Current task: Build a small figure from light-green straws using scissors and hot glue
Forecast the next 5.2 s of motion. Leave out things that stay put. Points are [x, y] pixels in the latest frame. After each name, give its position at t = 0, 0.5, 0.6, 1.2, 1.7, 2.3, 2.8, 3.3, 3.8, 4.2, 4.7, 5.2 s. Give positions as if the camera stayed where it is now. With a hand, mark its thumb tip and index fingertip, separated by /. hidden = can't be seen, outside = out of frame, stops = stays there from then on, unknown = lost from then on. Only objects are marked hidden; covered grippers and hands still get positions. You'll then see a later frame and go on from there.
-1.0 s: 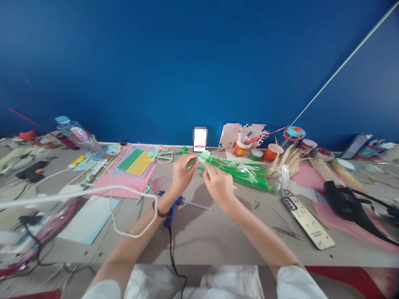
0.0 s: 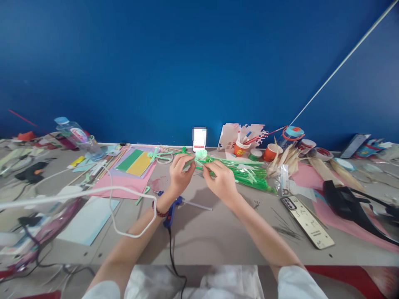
light-green straw figure: [200, 158] [205, 162] [206, 162] [209, 164] [210, 166] [207, 162] [206, 161] [203, 160] [202, 159] [204, 161] [208, 171] [211, 179]
left hand: [191, 161]/[194, 159] [195, 167]/[198, 164] [196, 168]/[199, 164] [199, 171]/[203, 164] [196, 172]/[203, 171] [195, 169]/[202, 164] [196, 170]/[202, 163] [194, 165]/[199, 161] [199, 160]/[198, 161] [202, 164]/[199, 168] [204, 172]/[202, 176] [207, 181]/[204, 184]
right hand: [207, 168]/[202, 169] [204, 165]/[204, 165] [204, 166]/[203, 165] [203, 171]/[203, 170] [204, 172]/[205, 173] [202, 170]/[202, 170] [202, 169]/[202, 171] [201, 168]/[201, 169] [208, 162]/[206, 163] [207, 163]/[207, 162] [208, 168]/[203, 161] [207, 176]/[208, 176]

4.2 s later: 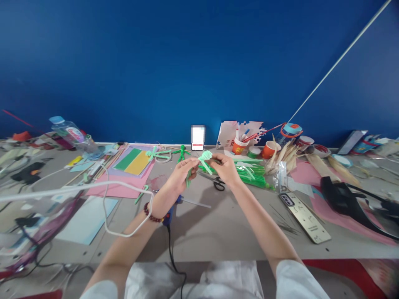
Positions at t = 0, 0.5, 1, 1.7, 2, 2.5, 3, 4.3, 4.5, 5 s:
light-green straw figure: [203, 159] [206, 169] [209, 177] [202, 159] [202, 159] [198, 158] [203, 160] [200, 158] [195, 155] [199, 158]
left hand: [200, 162]/[197, 166] [203, 170]/[201, 174] [205, 179]/[202, 182] [202, 164]/[202, 162] [200, 162]/[202, 167] [198, 159]/[198, 164] [203, 163]/[200, 169] [199, 159]/[194, 166] [194, 156]/[192, 161] [200, 158]/[197, 166]
right hand: [205, 161]/[205, 160] [207, 166]/[201, 159] [206, 173]/[207, 174] [207, 160]/[208, 164] [206, 161]/[208, 167] [203, 163]/[202, 163] [208, 163]/[208, 162] [207, 162]/[204, 164] [199, 170]/[194, 170] [209, 158]/[206, 159]

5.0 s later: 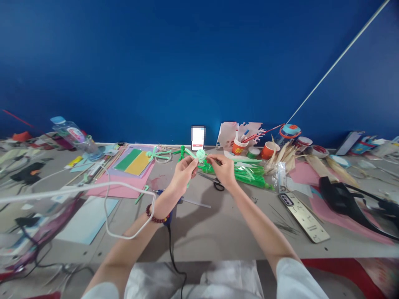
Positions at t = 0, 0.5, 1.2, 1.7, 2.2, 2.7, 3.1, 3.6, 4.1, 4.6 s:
right hand: [209, 158]/[206, 159] [199, 169]/[197, 172] [210, 157]/[208, 158] [205, 161]/[204, 162] [208, 161]/[207, 163] [202, 162]/[202, 164] [209, 159]/[207, 162] [202, 164]/[202, 166] [208, 159]/[207, 160] [211, 158]/[209, 159]

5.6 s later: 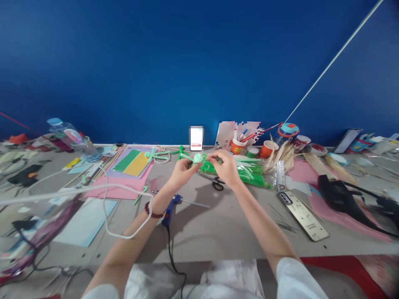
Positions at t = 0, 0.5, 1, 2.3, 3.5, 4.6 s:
light-green straw figure: [197, 160] [187, 156] [190, 157] [186, 158] [193, 160] [184, 156]
left hand: [202, 163]/[196, 172] [195, 157]/[191, 164] [197, 159]/[195, 163] [196, 158]/[190, 165] [200, 163]/[195, 168] [193, 157]/[190, 164]
right hand: [208, 158]/[207, 161] [202, 162]/[200, 165] [205, 159]/[205, 162] [200, 163]/[200, 165] [209, 157]/[208, 160] [202, 165]/[199, 167]

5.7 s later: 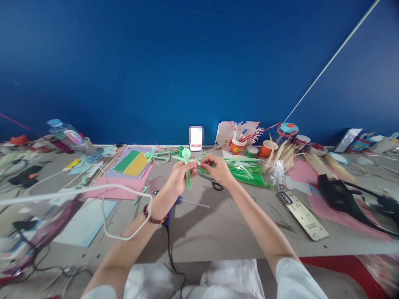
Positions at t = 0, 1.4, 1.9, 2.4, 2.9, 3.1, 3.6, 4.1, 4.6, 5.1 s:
light-green straw figure: [186, 159] [181, 158] [188, 160] [182, 159] [188, 161] [190, 157] [193, 158] [198, 160] [200, 160] [195, 159]
left hand: [198, 161]/[195, 169] [194, 158]/[190, 168] [201, 162]/[195, 170] [195, 157]/[191, 165] [200, 163]/[191, 174] [196, 158]/[198, 164] [198, 159]/[200, 165] [196, 158]/[195, 159] [192, 155]/[194, 158] [194, 158]/[192, 161]
right hand: [199, 164]/[200, 166] [200, 165]/[201, 168] [207, 158]/[207, 161] [199, 167]/[200, 170] [208, 158]/[207, 159] [209, 156]/[208, 156] [206, 158]/[204, 158] [205, 159]/[203, 157] [205, 160]/[204, 161] [204, 163]/[202, 157]

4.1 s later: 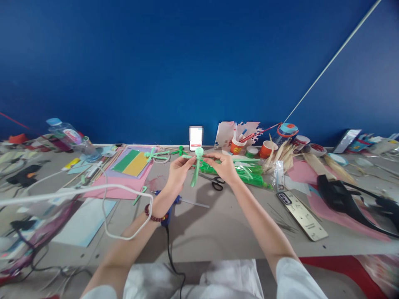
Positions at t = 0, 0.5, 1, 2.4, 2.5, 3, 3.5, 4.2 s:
light-green straw figure: [198, 159] [200, 160] [195, 159] [198, 174] [196, 175] [193, 169] [194, 168] [188, 170]
left hand: [196, 158]/[194, 159] [192, 155]/[194, 158] [194, 158]/[192, 161] [200, 163]/[202, 162] [201, 164]/[203, 165] [198, 159]/[199, 160] [198, 160]/[198, 158] [189, 172]/[192, 170]
right hand: [205, 159]/[203, 157] [205, 159]/[204, 161] [204, 163]/[202, 157] [205, 160]/[202, 159] [206, 159]/[203, 160] [212, 165]/[212, 168] [217, 183]/[217, 181] [216, 187]/[216, 187]

